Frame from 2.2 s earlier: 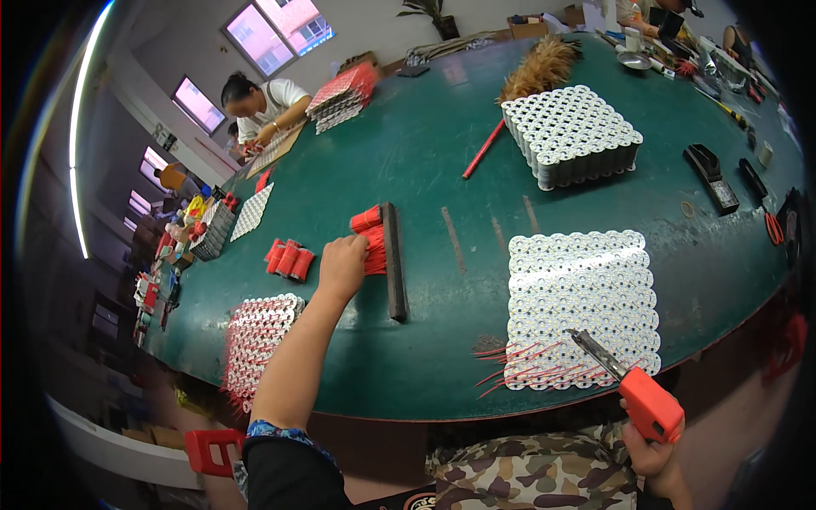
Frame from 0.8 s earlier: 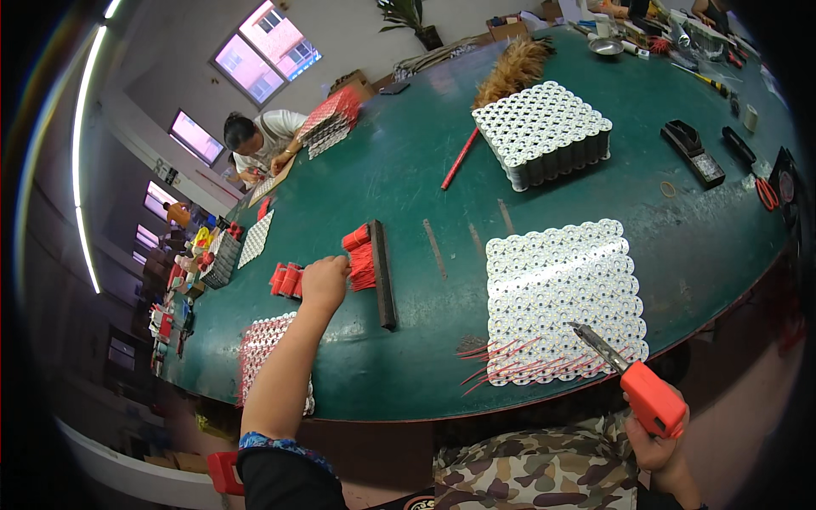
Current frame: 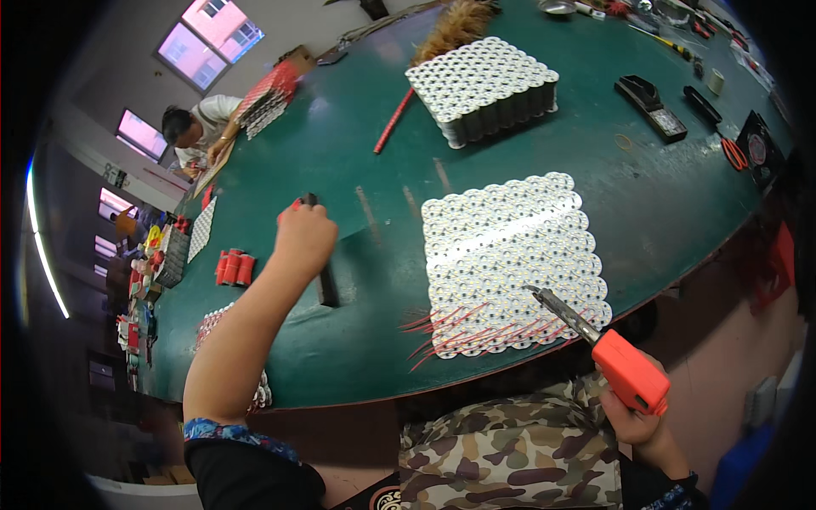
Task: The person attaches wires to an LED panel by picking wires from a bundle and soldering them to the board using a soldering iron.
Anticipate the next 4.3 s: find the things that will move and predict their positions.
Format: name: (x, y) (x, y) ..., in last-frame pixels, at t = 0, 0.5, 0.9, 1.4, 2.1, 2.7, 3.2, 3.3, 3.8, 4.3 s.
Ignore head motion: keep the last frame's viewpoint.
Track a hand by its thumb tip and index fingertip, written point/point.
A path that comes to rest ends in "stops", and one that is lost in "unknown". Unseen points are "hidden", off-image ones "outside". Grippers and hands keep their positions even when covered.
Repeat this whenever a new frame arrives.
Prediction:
orange soldering iron gun: (616, 357) (615, 359) (606, 364) (593, 367) (600, 364) (590, 365) (608, 360) (609, 360) (609, 353) (603, 360)
small bunch of red wires: (322, 240) (372, 246) (492, 319) (492, 318) (492, 320) (492, 318) (492, 319) (492, 320) (506, 306) (508, 307)
left hand: (321, 236)/(319, 239) (353, 265)/(366, 250) (470, 333)/(483, 318) (473, 334)/(484, 319) (472, 338)/(484, 321) (474, 338)/(483, 321) (474, 339)/(483, 322) (471, 338)/(481, 321) (487, 322)/(497, 309) (491, 323)/(499, 311)
right hand: (601, 396)/(622, 353) (600, 398)/(612, 357) (593, 400)/(598, 360) (582, 404)/(596, 359) (589, 401)/(592, 363) (584, 400)/(594, 354) (596, 397)/(608, 351) (597, 397)/(606, 352) (599, 390)/(604, 353) (594, 394)/(603, 352)

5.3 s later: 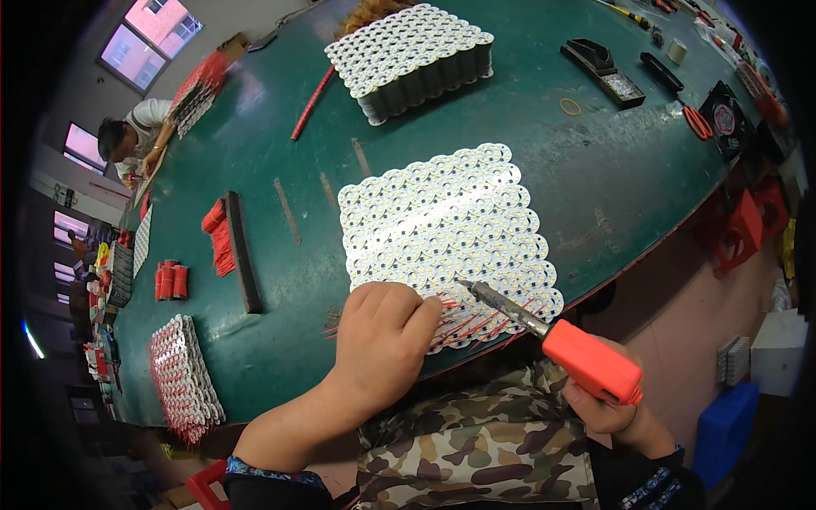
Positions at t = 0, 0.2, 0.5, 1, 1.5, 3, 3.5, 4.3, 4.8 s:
orange soldering iron gun: (574, 349) (568, 353) (564, 358) (574, 360) (590, 349) (572, 358) (583, 353) (583, 358) (580, 363)
small bunch of red wires: (447, 305) (449, 307) (448, 308) (450, 309) (449, 302) (463, 291) (464, 291) (470, 298) (472, 298)
left hand: (423, 320)/(434, 302) (426, 325)/(438, 310) (428, 328)/(440, 311) (428, 327)/(440, 312) (422, 311)/(437, 301) (437, 311)/(454, 295) (438, 311)/(453, 297) (443, 320)/(464, 302) (446, 318)/(464, 304)
right hand: (561, 393)/(572, 344) (559, 394)/(569, 347) (554, 402)/(563, 355) (562, 403)/(566, 358) (574, 391)/(587, 348) (562, 392)/(576, 348) (570, 389)/(584, 345) (571, 397)/(588, 350) (570, 397)/(587, 353)

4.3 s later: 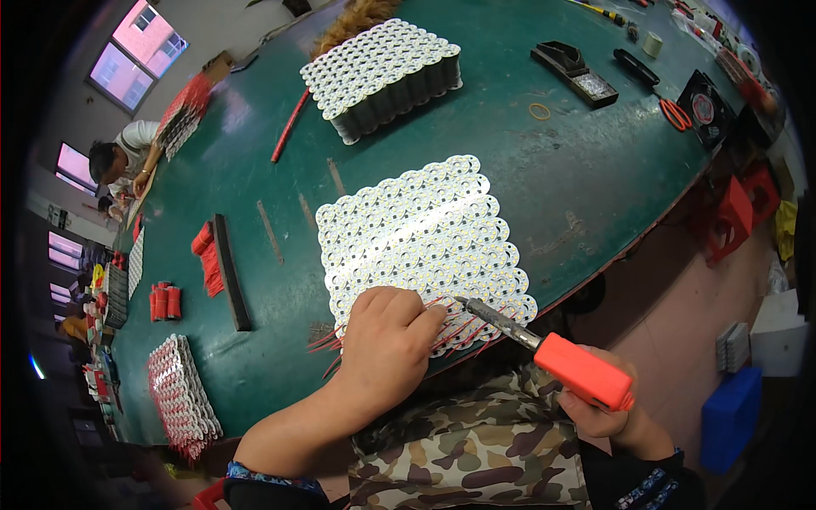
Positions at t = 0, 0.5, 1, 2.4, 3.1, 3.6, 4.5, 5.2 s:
orange soldering iron gun: (565, 361) (561, 366) (574, 360) (587, 353) (577, 351) stops
small bunch of red wires: (446, 307) (448, 308) (447, 305) (444, 305) (465, 291) stops
left hand: (422, 330)/(441, 312) (424, 328)/(440, 313) (424, 329)/(440, 315) (425, 321)/(438, 308) (446, 310)/(457, 298) stops
right hand: (556, 399)/(568, 352) (554, 400)/(566, 356) (563, 399)/(572, 357) (573, 394)/(578, 349) (566, 387)/(579, 342) (561, 388)/(575, 342) (566, 386)/(582, 341) (566, 388)/(575, 344)

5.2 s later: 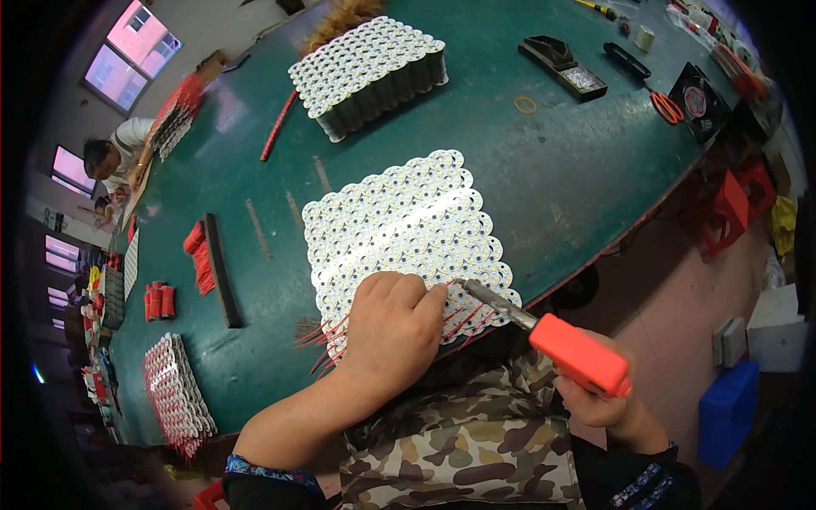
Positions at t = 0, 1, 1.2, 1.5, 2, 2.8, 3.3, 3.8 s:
orange soldering iron gun: (562, 344) (593, 314) (581, 312) (576, 317) (583, 319) (587, 315) (593, 332) (598, 335)
small bunch of red wires: hidden hidden hidden hidden hidden (189, 254) (249, 243) (358, 256)
left hand: (432, 308)/(442, 292) (200, 283)/(196, 274) (210, 275)/(205, 265) (206, 275)/(207, 273) (205, 278)/(206, 275) (184, 269)/(185, 269) (236, 259)/(235, 259) (335, 275)/(340, 270)
right hand: (553, 384)/(561, 339) (582, 356)/(580, 328) (572, 356)/(567, 330) (568, 361)/(566, 330) (576, 360)/(573, 329) (577, 361)/(576, 333) (582, 369)/(577, 345) (575, 383)/(586, 343)

